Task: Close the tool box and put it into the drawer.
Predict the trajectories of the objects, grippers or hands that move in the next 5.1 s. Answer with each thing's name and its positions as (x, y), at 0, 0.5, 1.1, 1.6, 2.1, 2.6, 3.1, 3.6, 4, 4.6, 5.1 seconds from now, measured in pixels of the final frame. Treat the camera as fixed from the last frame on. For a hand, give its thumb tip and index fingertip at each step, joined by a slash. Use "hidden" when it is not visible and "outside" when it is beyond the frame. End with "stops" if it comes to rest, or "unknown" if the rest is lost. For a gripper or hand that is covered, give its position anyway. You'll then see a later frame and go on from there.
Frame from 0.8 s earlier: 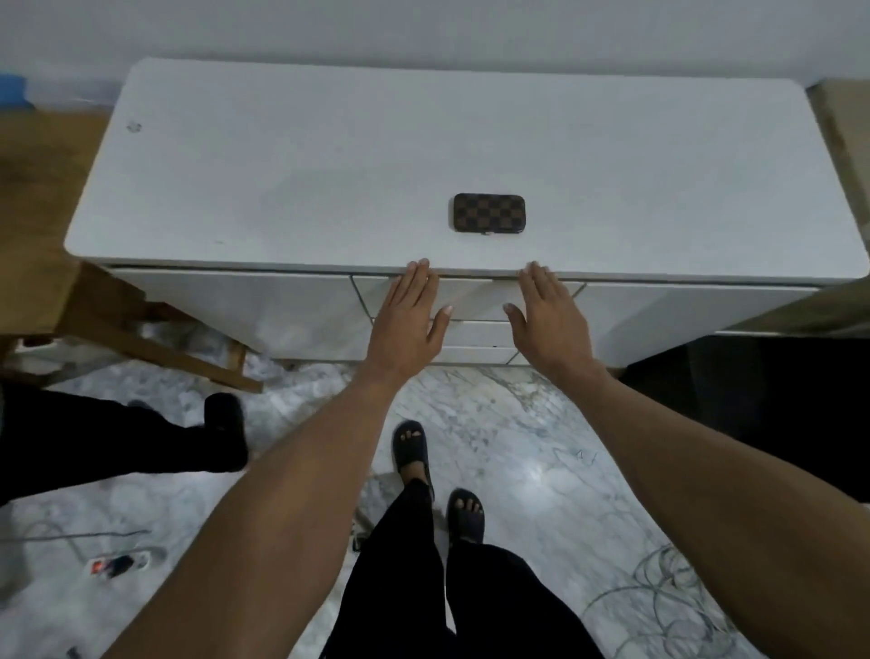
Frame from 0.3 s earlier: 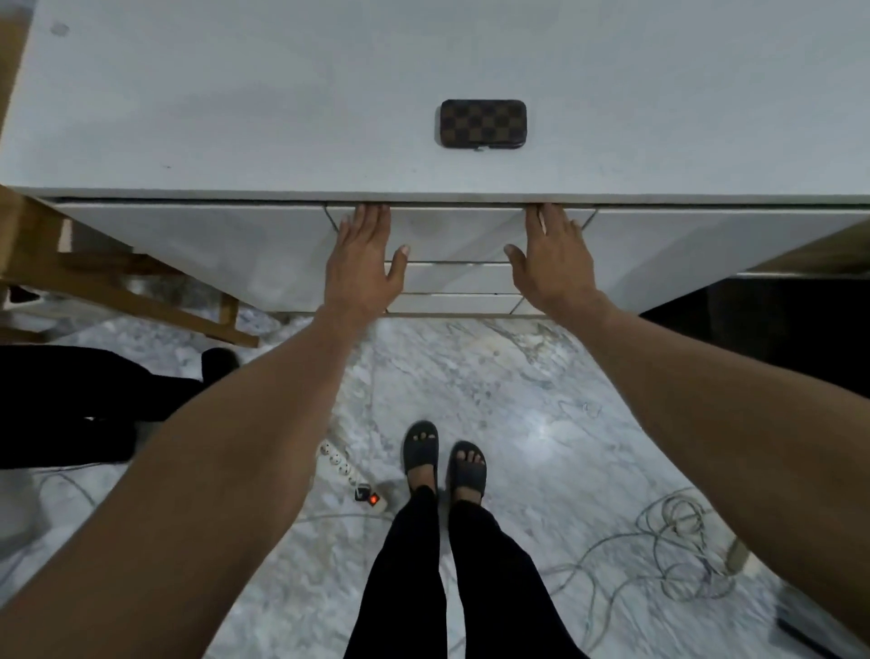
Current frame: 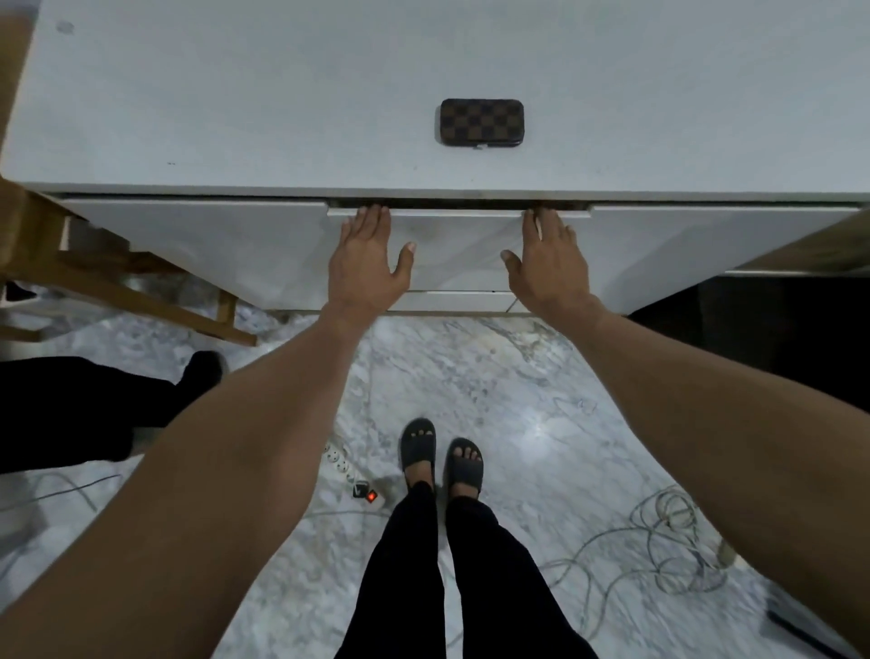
brown checkered tool case: (481, 122) (481, 122) (481, 122) (480, 122) (471, 146) (467, 243) (459, 261) (454, 270) (449, 263) (456, 282) (456, 282)
white cabinet drawer: (459, 239) (457, 271) (456, 280) (456, 280) (456, 280) (456, 280) (456, 280) (456, 280) (456, 280) (456, 277) (458, 273)
left hand: (406, 243)/(377, 213) (406, 332)/(376, 296) (397, 214)/(370, 182) (400, 149)/(359, 102) (398, 149)/(356, 100) (399, 146)/(356, 97) (398, 145)/(351, 95) (397, 147)/(350, 98) (397, 148)/(353, 100) (414, 306)/(384, 263) (411, 343)/(379, 297)
right hand: (508, 253)/(535, 215) (510, 339)/(540, 302) (515, 209)/(533, 181) (457, 149)/(470, 96) (450, 173)/(465, 119) (447, 272)/(460, 219) (445, 282)/(450, 243) (453, 278)/(456, 254) (462, 254)/(473, 228) (519, 327)/(537, 289) (513, 348)/(541, 298)

